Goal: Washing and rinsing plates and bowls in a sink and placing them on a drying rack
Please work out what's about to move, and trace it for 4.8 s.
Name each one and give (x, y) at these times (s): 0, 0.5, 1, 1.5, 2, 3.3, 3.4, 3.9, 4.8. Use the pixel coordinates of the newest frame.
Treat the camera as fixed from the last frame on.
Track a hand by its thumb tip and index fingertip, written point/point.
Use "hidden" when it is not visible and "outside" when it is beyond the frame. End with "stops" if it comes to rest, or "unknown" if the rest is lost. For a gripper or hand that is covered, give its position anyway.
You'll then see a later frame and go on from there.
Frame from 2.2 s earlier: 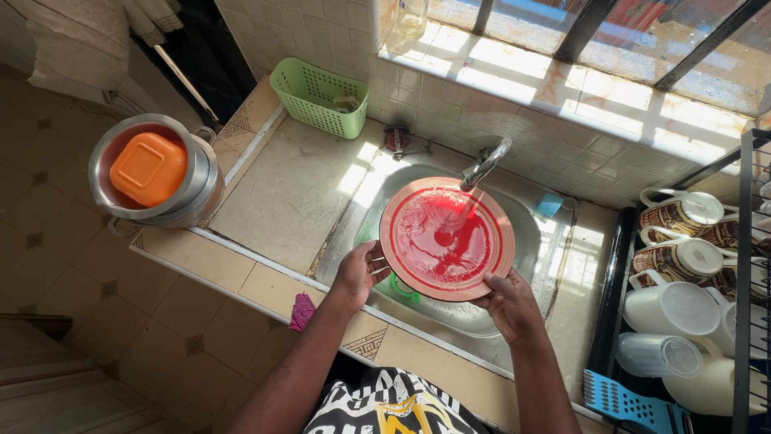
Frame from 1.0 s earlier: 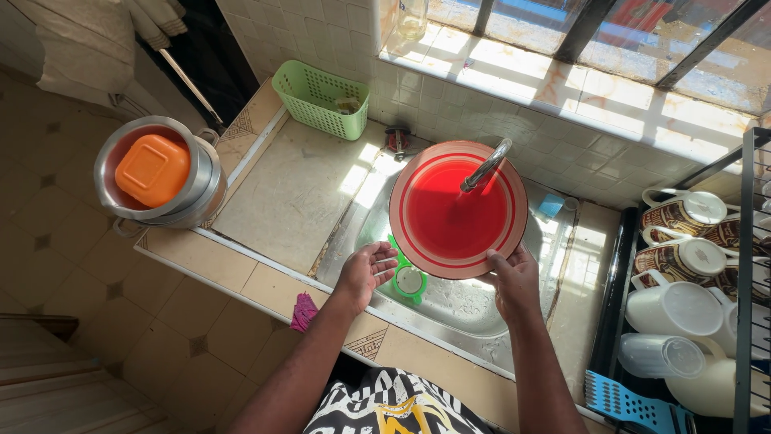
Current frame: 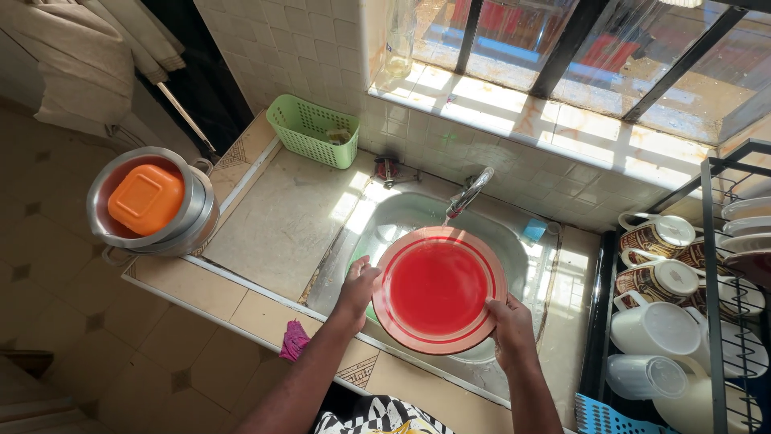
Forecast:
red plate with cream underside: (438, 289) (449, 301) (451, 279) (446, 257) (443, 267) (427, 277) (432, 279) (454, 275) (460, 256)
left hand: (379, 268)/(373, 257) (405, 251)/(424, 266) (404, 263)/(417, 254) (390, 265)/(397, 262) (385, 262)/(392, 264) (369, 256)/(374, 263) (374, 255)/(378, 262) (400, 248)/(404, 254) (403, 214)/(412, 227)
right hand: (487, 297)/(482, 290) (479, 303)/(469, 279) (454, 311)/(440, 302) (425, 319)/(411, 292) (395, 247)/(402, 222) (464, 269)/(466, 261) (472, 271)/(473, 264) (499, 271)/(498, 264) (513, 259)/(512, 247)

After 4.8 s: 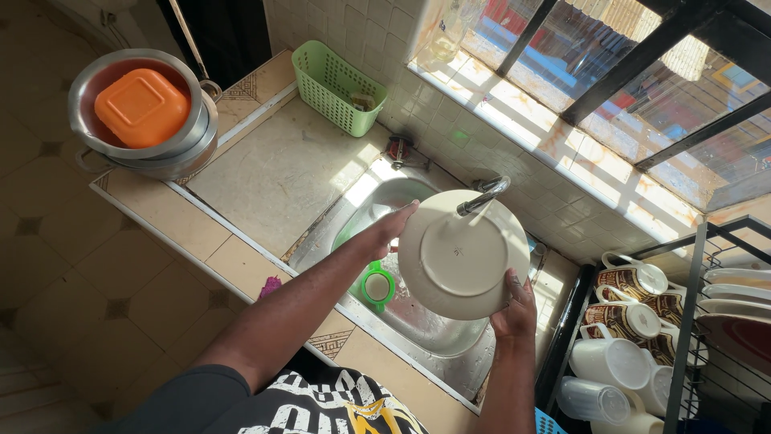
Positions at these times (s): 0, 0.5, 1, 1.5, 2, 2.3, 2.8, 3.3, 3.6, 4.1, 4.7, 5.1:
red plate with cream underside: (464, 254) (462, 255) (471, 252) (477, 255) (470, 250) (459, 252) (424, 250) (420, 253) (421, 262) (416, 251) (432, 244) (434, 246)
left hand: (423, 199)/(423, 214) (417, 189)/(422, 208) (420, 193)/(422, 211) (426, 199)/(426, 214) (417, 208)/(422, 206) (413, 217)/(416, 210) (405, 246)/(400, 228) (400, 255)/(404, 244) (406, 263)/(409, 250) (404, 254)/(405, 240) (401, 227)/(375, 200) (463, 273)/(472, 234)
right hand: (513, 269)/(513, 258) (509, 267)/(505, 259) (520, 261)/(520, 253) (526, 262)/(527, 260) (519, 258)/(517, 254) (509, 254)/(504, 255) (471, 229)/(468, 247) (398, 213)/(394, 191) (453, 214)/(445, 212) (448, 221)/(451, 210) (491, 252)/(473, 239) (489, 257)/(472, 246)

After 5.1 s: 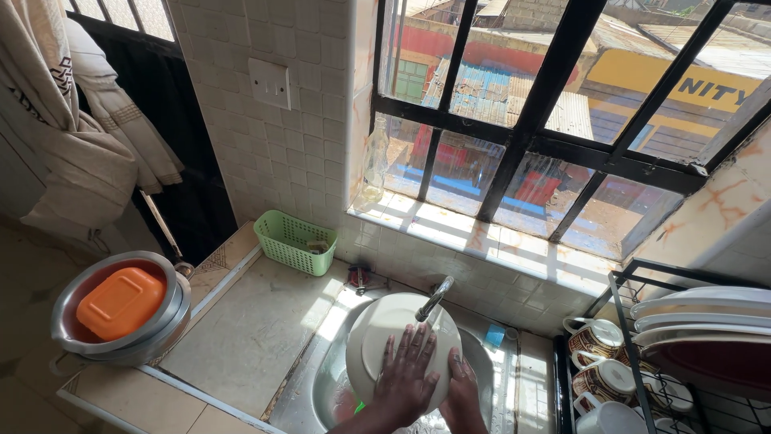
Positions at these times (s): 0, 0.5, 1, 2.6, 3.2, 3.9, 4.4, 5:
red plate with cream underside: (402, 354) (404, 370) (414, 368) (415, 346) (437, 358) (422, 369) (370, 355) (380, 335)
left hand: (436, 374)/(429, 333) (406, 313)/(401, 316) (380, 333)/(383, 335) (378, 334)/(383, 329) (391, 335)/(406, 345) (390, 351)/(395, 342) (350, 355)/(334, 322) (356, 333)/(343, 314)
right hand: (455, 350)/(439, 345) (449, 363)/(438, 358) (459, 342)/(453, 357) (447, 348)/(456, 342) (453, 357)/(476, 349) unknown

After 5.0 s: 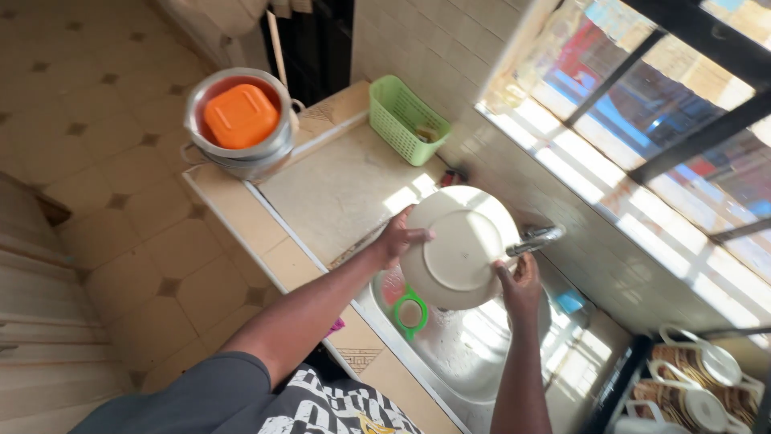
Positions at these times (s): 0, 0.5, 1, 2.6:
red plate with cream underside: (459, 247) (473, 259) (469, 295) outside
left hand: (438, 236)/(431, 211) (441, 237)/(439, 223) (448, 261)/(461, 270) (464, 362)/(462, 364)
right hand: (494, 262)/(517, 249) (506, 311)/(525, 274) (504, 306)/(491, 302) outside

